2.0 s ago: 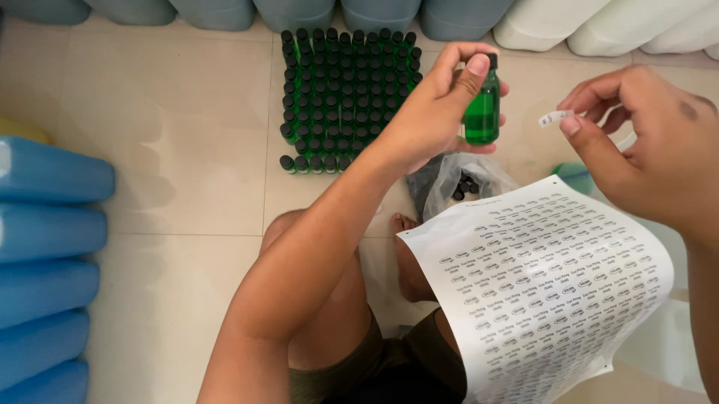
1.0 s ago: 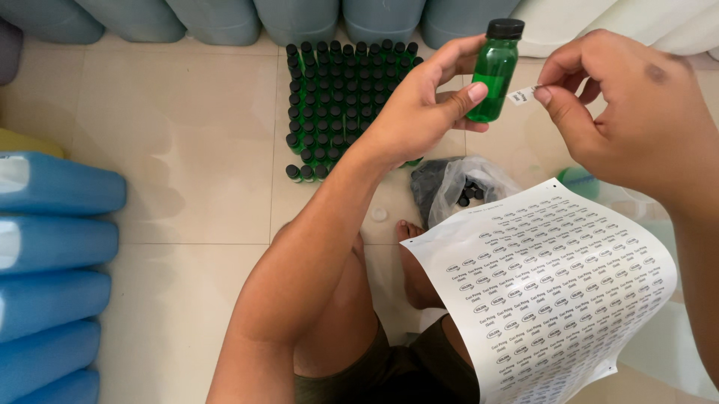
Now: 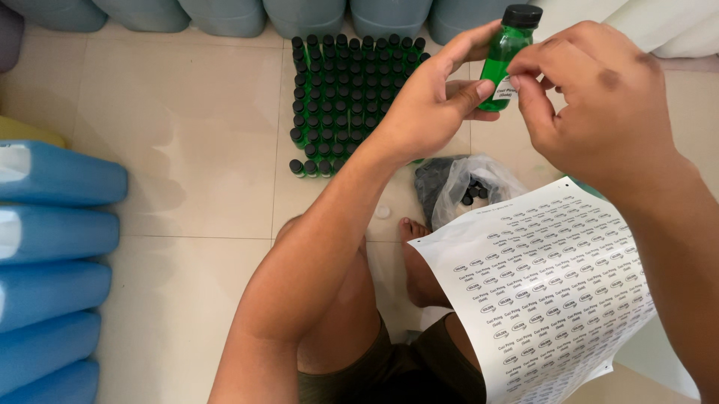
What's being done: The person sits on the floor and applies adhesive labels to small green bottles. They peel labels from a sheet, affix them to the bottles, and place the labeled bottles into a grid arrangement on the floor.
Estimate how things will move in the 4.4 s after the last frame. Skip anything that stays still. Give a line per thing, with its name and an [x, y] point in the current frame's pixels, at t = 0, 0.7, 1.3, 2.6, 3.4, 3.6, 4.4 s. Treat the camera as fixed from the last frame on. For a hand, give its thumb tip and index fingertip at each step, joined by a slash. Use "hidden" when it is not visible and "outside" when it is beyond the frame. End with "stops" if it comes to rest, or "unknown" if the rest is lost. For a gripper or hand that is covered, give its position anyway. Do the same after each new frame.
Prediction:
small green bottle with black cap: [506, 58] [507, 62] [510, 56] [524, 51] stops
small white printed label: [506, 89] [510, 87] [516, 79] [527, 78] stops
left hand: [492, 79]/[503, 23] [491, 82]/[507, 27] [494, 78]/[505, 20] [508, 78]/[519, 20] [505, 81]/[516, 25] [504, 81]/[516, 24] [518, 87]/[518, 26]
right hand: [526, 68]/[518, 70] [527, 77]/[531, 76] [535, 78]/[538, 75] [537, 76]/[543, 83] [536, 81]/[541, 87] stops

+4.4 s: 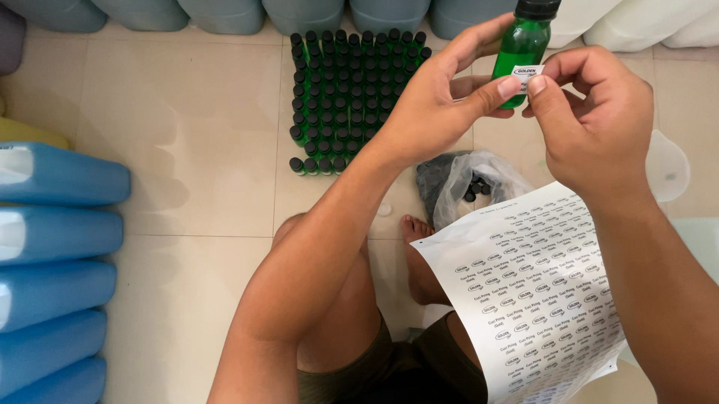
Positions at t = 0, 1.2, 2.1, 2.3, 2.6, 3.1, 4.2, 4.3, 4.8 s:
small green bottle with black cap: [522, 52] [507, 56] [285, 122] [272, 145] [282, 143] [290, 149] stops
small white printed label: [526, 79] [507, 81] hidden hidden hidden hidden hidden hidden hidden
white sheet of printed labels: [549, 290] [549, 290] [565, 282] [550, 279] [547, 272] [538, 270] [539, 276] stops
left hand: [516, 83]/[517, 20] [507, 79]/[505, 25] [297, 124]/[282, 107] [282, 146]/[267, 135] [289, 145]/[278, 135] [297, 153]/[289, 145] stops
right hand: [536, 78]/[541, 86] [505, 96]/[530, 85] [542, 240]/[547, 234] [555, 239]/[560, 234] [564, 242]/[567, 245] [559, 246]/[567, 250] [561, 252]/[566, 258] stops

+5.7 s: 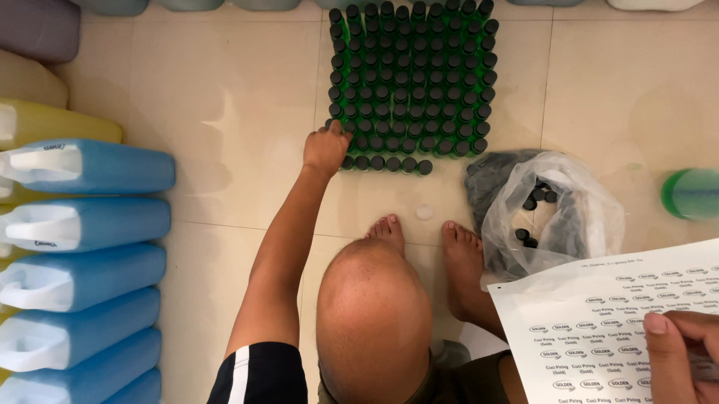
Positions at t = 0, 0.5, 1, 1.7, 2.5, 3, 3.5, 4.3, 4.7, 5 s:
small green bottle with black cap: [340, 141] [336, 138] [472, 144] [611, 220] [715, 195] outside outside outside outside outside
white sheet of printed labels: [618, 342] [640, 358] outside outside outside outside outside outside outside outside
left hand: [330, 152]/[343, 141] [339, 148]/[335, 132] [467, 142]/[452, 119] [625, 222]/[581, 215] outside/[692, 182] outside/[710, 183] outside outside outside outside
right hand: [653, 318]/[655, 325] [665, 317]/[661, 329] [690, 341]/[678, 354] [711, 363]/[693, 375] [653, 365]/[648, 370] outside outside [713, 323]/[715, 324] outside/[718, 311] outside/[710, 311]

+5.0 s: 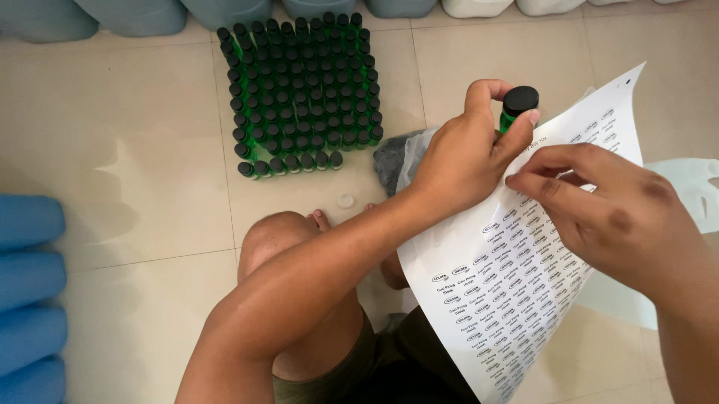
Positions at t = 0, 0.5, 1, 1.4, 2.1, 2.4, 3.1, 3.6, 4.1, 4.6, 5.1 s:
small green bottle with black cap: [516, 111] [513, 113] [502, 96] [487, 64] [469, 37] [466, 21] [468, 20] [469, 17] [466, 18] [471, 21] [475, 24]
small white printed label: hidden hidden [566, 176] [581, 117] [528, 61] [496, 52] [478, 56] [474, 49] [471, 49] [472, 52] [479, 54]
white sheet of printed labels: [520, 236] [516, 235] [514, 227] [509, 261] stops
left hand: [531, 119]/[509, 102] [527, 120]/[505, 101] [517, 104]/[497, 83] [480, 42]/[482, 24] [464, 48]/outside [459, 45]/outside [454, 50]/outside [454, 49]/outside [468, 50]/outside [468, 49]/outside [469, 48]/outside
right hand: [557, 176]/[519, 182] [552, 172]/[519, 172] [576, 165]/[566, 173] [599, 119]/[600, 99] [543, 38]/[524, 42] [505, 39]/outside [483, 42]/[537, 4] [481, 39]/[538, 12] [480, 38]/[531, 21] [501, 32]/[527, 19] [491, 48]/[497, 49]

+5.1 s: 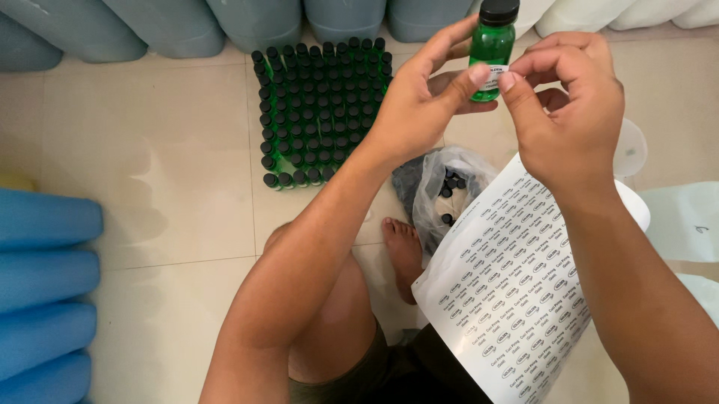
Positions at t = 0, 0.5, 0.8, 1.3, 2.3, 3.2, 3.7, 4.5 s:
small white printed label: [494, 77] [492, 82] [496, 82] [499, 101] [487, 78] [491, 76] [476, 71] [479, 82]
left hand: [485, 72]/[482, 17] [480, 67]/[483, 27] [485, 65]/[485, 28] [478, 54]/[477, 22] [469, 74]/[480, 15] [489, 84]/[483, 18] [474, 69]/[474, 17] [480, 89]/[474, 24]
right hand: [506, 72]/[511, 73] [503, 78]/[506, 85] [508, 84]/[507, 88] [511, 98]/[513, 103] [496, 75]/[501, 78] [500, 74]/[505, 79] [485, 80]/[503, 68] [477, 95]/[497, 73]

